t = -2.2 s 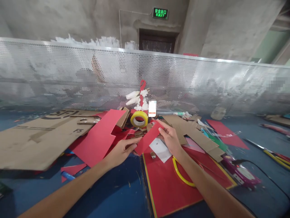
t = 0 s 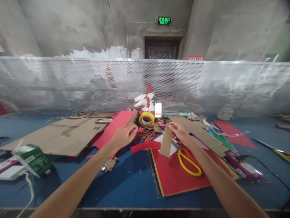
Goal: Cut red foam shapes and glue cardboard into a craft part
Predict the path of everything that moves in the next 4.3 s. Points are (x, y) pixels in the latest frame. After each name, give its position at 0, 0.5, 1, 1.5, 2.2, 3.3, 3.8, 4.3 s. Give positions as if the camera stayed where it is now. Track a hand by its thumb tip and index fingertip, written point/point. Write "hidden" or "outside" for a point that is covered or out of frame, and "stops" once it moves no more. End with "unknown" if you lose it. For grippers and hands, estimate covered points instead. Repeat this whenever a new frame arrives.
small red foam rectangle: (145, 147) (145, 147) (145, 147) (145, 147) hidden (146, 135) hidden hidden
brown cardboard strip: (166, 142) (158, 137) (160, 134) (159, 130) (163, 119) hidden (166, 123) (176, 124)
large notched red foam sheet: (113, 128) (115, 133) (117, 133) (120, 132) (141, 131) (185, 132) (174, 144) (183, 143)
left hand: (136, 129)/(137, 130) (116, 120)/(115, 119) unknown
right hand: (169, 126)/(166, 126) (167, 129)/(166, 128) (169, 124)/(169, 128) (168, 125)/(168, 125) (159, 107)/(157, 109) (156, 100)/(159, 104) (155, 124)/(158, 125) (167, 126)/(170, 125)

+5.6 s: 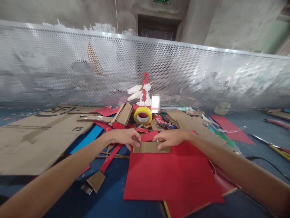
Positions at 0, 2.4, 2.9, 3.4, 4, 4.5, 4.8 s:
brown cardboard strip: (152, 148) (150, 145) (154, 149) (154, 153) (155, 154) (153, 154) (152, 155)
large notched red foam sheet: (170, 170) hidden (126, 142) (126, 145) stops
right hand: (158, 150)/(155, 147) (147, 144)/(147, 147) (151, 159)/(145, 163) (164, 158)/(157, 153) (171, 152)/(162, 153) (169, 155)/(164, 153) (169, 154)/(164, 153)

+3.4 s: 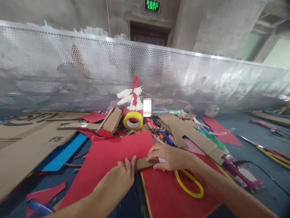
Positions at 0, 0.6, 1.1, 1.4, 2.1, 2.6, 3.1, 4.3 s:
right hand: (153, 170)/(146, 164) (161, 161)/(153, 162) (160, 165)/(154, 162) (160, 164)/(154, 163) (158, 165)/(155, 164) (157, 167)/(153, 165) (159, 167)/(154, 167) (165, 158)/(152, 164)

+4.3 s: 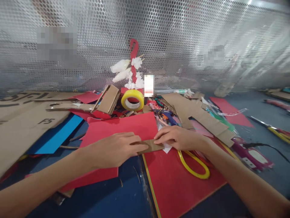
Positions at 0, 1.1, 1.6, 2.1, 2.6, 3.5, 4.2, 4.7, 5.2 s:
brown cardboard strip: (145, 147) (144, 146) (141, 154) stops
pink marking pencil: hidden hidden hidden (164, 125) (164, 125) (163, 123) (161, 116) (162, 119) (161, 120)
right hand: (168, 140)/(154, 146) (163, 148)/(157, 149) (159, 137)/(153, 136) (157, 94)/(150, 85) (157, 89)/(154, 82) (164, 122)/(167, 124) (159, 117)/(154, 120) (158, 127)/(163, 132) (158, 128)/(164, 132)

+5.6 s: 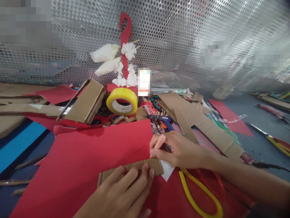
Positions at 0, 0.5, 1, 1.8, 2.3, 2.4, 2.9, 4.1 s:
pink marking pencil: (158, 145) (164, 144) (147, 150) (134, 157) (117, 166) (113, 166) (99, 171) (82, 195)
left hand: (150, 202)/(153, 175) (150, 203)/(154, 178) (153, 209)/(153, 177) outside/(152, 178) outside/(151, 179) outside/(151, 180) outside/(151, 179) outside/(149, 188)
right hand: (151, 152)/(159, 158) (157, 149)/(168, 157) (140, 158)/(145, 163) (127, 165)/(127, 171) (110, 176)/(109, 183) (105, 177)/(103, 185) (88, 183)/(92, 194) (68, 217)/(87, 214)

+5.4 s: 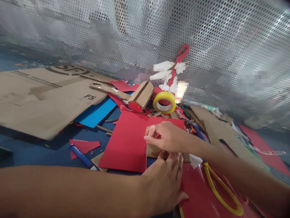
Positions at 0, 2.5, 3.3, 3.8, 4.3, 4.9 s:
brown cardboard strip: (159, 152) hidden (117, 140) (117, 140) hidden hidden
large notched red foam sheet: (135, 138) (138, 136) (160, 111) (159, 106) (162, 100) (164, 102)
pink marking pencil: (150, 133) (197, 161) stops
right hand: (146, 137)/(151, 141) (172, 128)/(171, 125) (212, 128)/(207, 124) (191, 124)/(189, 119) (192, 126)/(188, 123) (198, 122)/(191, 118)

